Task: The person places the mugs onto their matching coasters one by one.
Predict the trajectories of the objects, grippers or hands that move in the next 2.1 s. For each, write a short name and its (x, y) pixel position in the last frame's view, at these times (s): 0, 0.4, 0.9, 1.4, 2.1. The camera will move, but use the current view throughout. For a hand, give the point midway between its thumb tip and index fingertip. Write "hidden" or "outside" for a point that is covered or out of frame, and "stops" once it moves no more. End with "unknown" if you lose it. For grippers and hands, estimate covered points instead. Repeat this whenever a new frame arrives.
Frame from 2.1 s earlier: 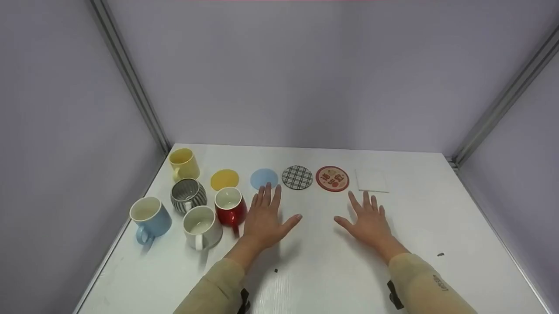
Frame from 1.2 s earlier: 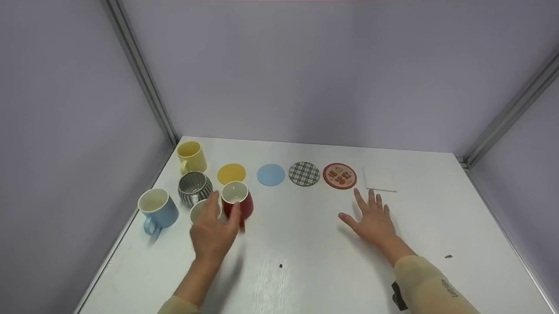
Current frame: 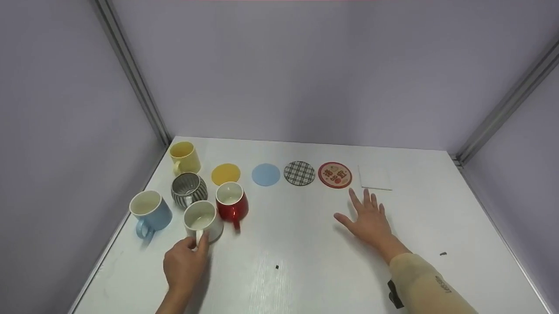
white mug: (203, 221) (202, 220) (202, 226) (198, 219) (222, 184)
left hand: (202, 240) (198, 241) (192, 246) (180, 246) (198, 214)

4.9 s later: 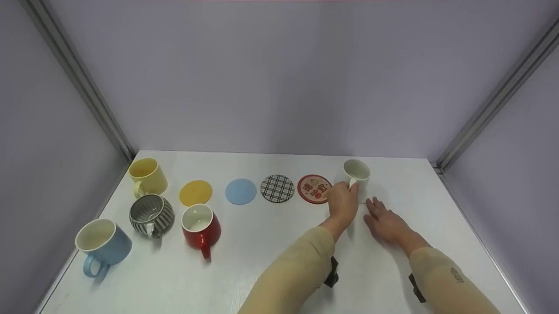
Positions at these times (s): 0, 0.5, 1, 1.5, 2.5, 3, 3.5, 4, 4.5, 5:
left hand: (356, 186) (360, 184) (361, 185) (360, 186) (359, 193) stops

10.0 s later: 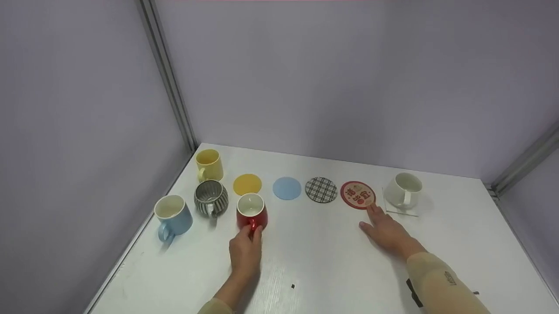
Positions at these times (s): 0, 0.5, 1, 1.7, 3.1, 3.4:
red mug: (252, 213) (252, 213) (252, 212) (253, 213) (280, 202) (292, 196)
left hand: (258, 230) (258, 231) (257, 232) (257, 233) (278, 222) (290, 216)

